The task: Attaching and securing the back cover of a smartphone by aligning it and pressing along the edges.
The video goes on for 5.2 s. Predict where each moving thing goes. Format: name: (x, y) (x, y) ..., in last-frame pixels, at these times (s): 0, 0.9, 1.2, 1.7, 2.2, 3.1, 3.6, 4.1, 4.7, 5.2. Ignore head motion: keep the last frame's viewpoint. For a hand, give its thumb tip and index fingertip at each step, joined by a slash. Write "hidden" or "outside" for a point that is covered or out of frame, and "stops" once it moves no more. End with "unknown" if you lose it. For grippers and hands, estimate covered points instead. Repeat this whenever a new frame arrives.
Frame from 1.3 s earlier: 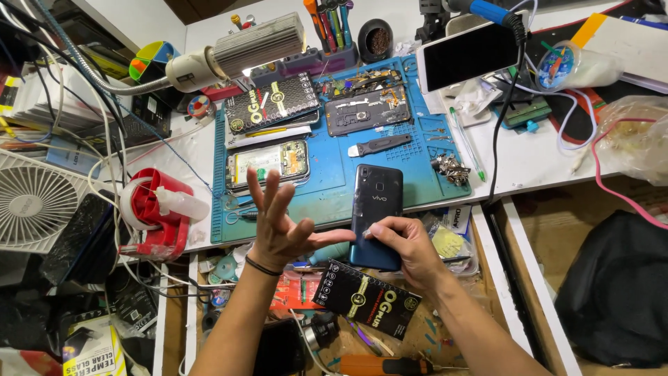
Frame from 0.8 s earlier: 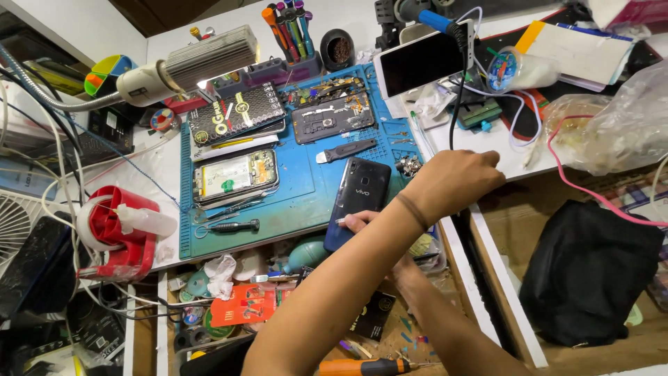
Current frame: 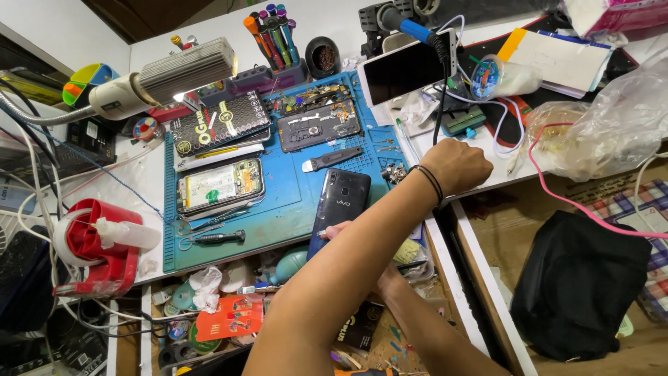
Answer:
dark blue Vivo smartphone: (338, 217) (349, 223) (349, 224) (352, 219) (350, 219) (348, 224) (346, 224) (339, 230) (340, 228) (335, 232)
left hand: (469, 169)/(468, 177) (286, 252)/(304, 240) (306, 265)/(307, 238) (339, 253)/(358, 233) (386, 257)/(398, 225) (324, 240)/(330, 239) (328, 239)/(328, 236) (324, 243)/(316, 237) (322, 242)/(325, 242) (302, 251)/(292, 246)
right hand: (359, 215)/(360, 210) (340, 233)/(333, 235) (341, 235)/(334, 238) (343, 230)/(334, 233) (343, 227)/(338, 242) (331, 234)/(327, 238) (329, 236)/(324, 245) (321, 248)/(317, 245) (323, 247)/(320, 244) (323, 253)/(320, 252)

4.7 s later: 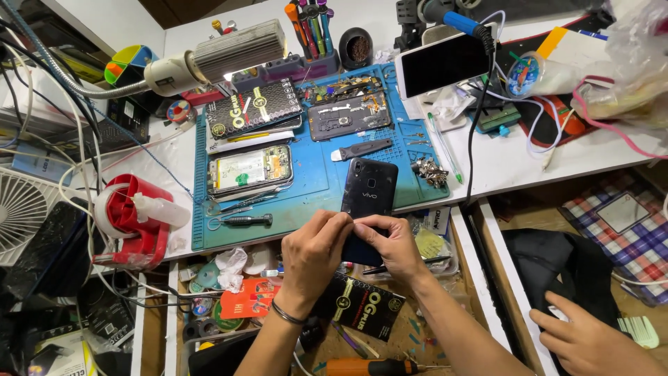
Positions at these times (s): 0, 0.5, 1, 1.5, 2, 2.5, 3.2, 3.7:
dark blue Vivo smartphone: (367, 211) (360, 216) (353, 222) (346, 226) (353, 221) stops
left hand: (350, 222)/(353, 223) (336, 225)/(327, 219) (292, 243)/(283, 243) (266, 239)/(270, 259) (279, 245)/(278, 247) outside outside (584, 328)/(560, 312)
right hand: (348, 229)/(345, 226) (347, 235)/(344, 234) (341, 244)/(337, 240) (336, 250)/(332, 248) (342, 241)/(337, 240) stops

